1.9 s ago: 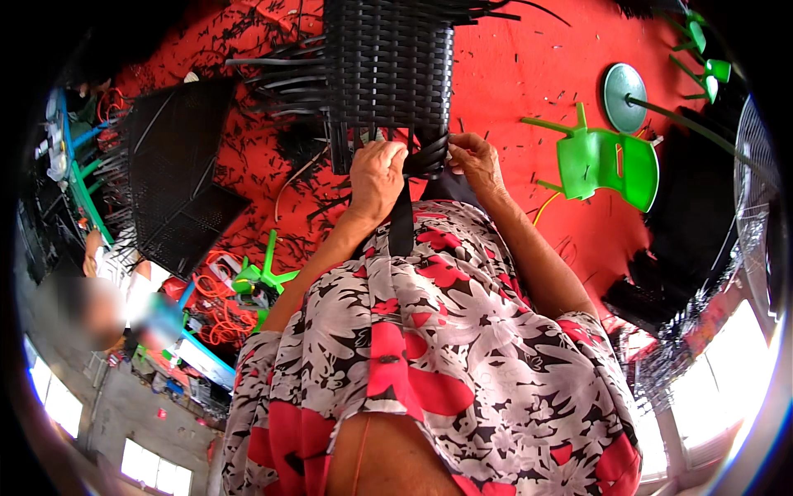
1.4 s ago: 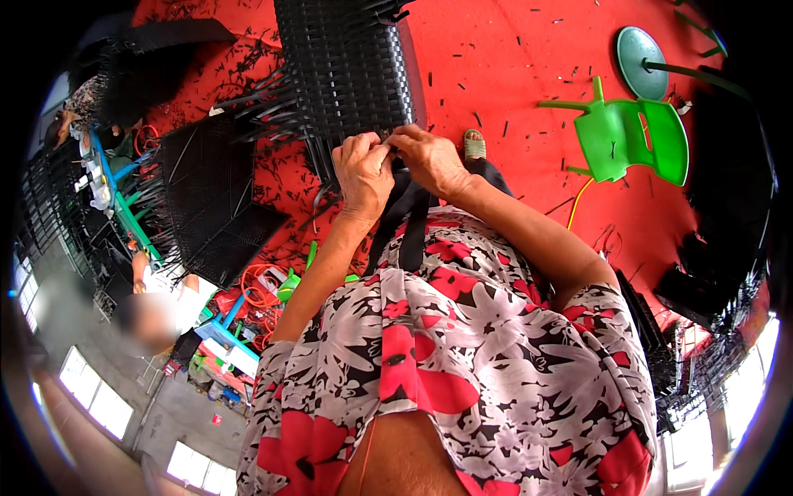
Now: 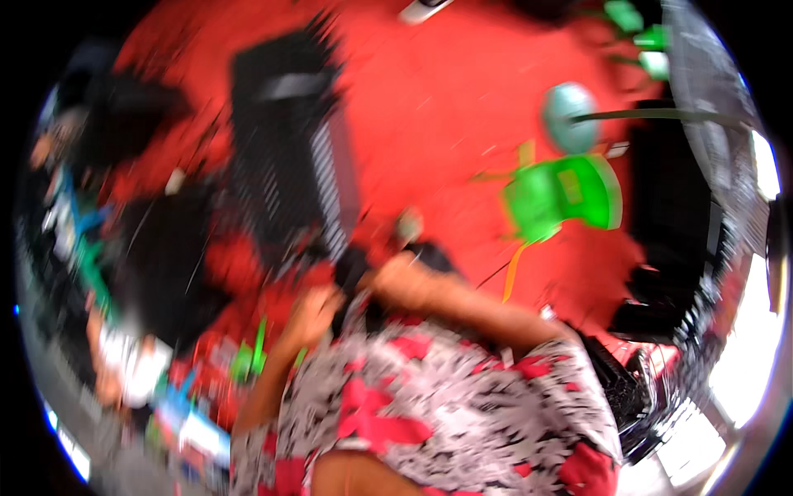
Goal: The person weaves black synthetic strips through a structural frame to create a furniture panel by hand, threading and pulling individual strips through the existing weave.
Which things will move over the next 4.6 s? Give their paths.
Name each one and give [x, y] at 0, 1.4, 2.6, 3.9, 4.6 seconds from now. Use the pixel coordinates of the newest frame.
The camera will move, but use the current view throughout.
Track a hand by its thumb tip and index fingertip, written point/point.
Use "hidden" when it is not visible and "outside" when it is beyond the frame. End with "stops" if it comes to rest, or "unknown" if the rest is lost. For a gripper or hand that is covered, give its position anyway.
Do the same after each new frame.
black synthetic weaving strip: [352, 280] [345, 222] [334, 243] [317, 245] [303, 242]
left hand: [343, 296]/[341, 297] [317, 233]/[314, 231] [304, 251]/[300, 239] [300, 247]/[297, 236] [296, 239]/[296, 237]
right hand: [379, 292]/[370, 286] [355, 223]/[359, 221] [337, 242]/[340, 237] [308, 233]/[314, 226] [303, 235]/[304, 233]

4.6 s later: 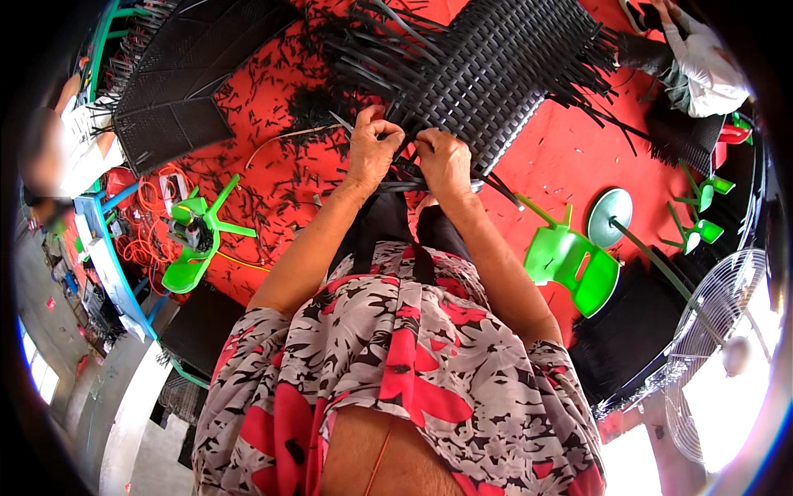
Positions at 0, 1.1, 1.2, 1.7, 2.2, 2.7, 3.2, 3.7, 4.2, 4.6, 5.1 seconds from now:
black synthetic weaving strip: [406, 144] [413, 144] [410, 142] [398, 127] [350, 110] [365, 125] [318, 127] [367, 162] [386, 160] [388, 189] [427, 209]
left hand: [399, 135]/[398, 133] [393, 130]/[391, 121] [392, 129]/[391, 120] [390, 111]/[388, 114] [327, 95]/[337, 114] [379, 93]/[375, 102] [363, 91]/[361, 98] [436, 166]/[436, 162] [376, 164]/[381, 158] [348, 189]/[346, 188] [410, 242]/[404, 235]
right hand: [420, 140]/[419, 139] [424, 138]/[426, 135] [419, 136]/[422, 132] [410, 134]/[414, 126] [505, 165]/[506, 157] [467, 176]/[497, 169] [467, 166]/[491, 166] [466, 216]/[463, 216] [400, 183]/[398, 153] [429, 199]/[431, 195] [416, 244]/[427, 208]

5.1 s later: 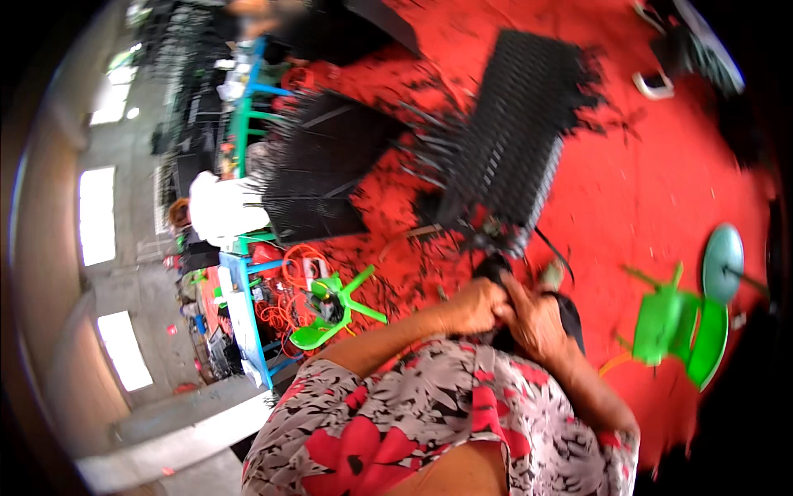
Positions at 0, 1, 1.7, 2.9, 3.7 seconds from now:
black synthetic weaving strip: [511, 280] [545, 243] [537, 238] stops
left hand: [501, 313]/[496, 307] [513, 238]/[518, 230] [516, 244]/[522, 235] stops
right hand: [498, 310]/[506, 277] [553, 255]/[555, 256] [549, 243]/[551, 240] [548, 251]/[548, 255] [544, 247]/[547, 250]

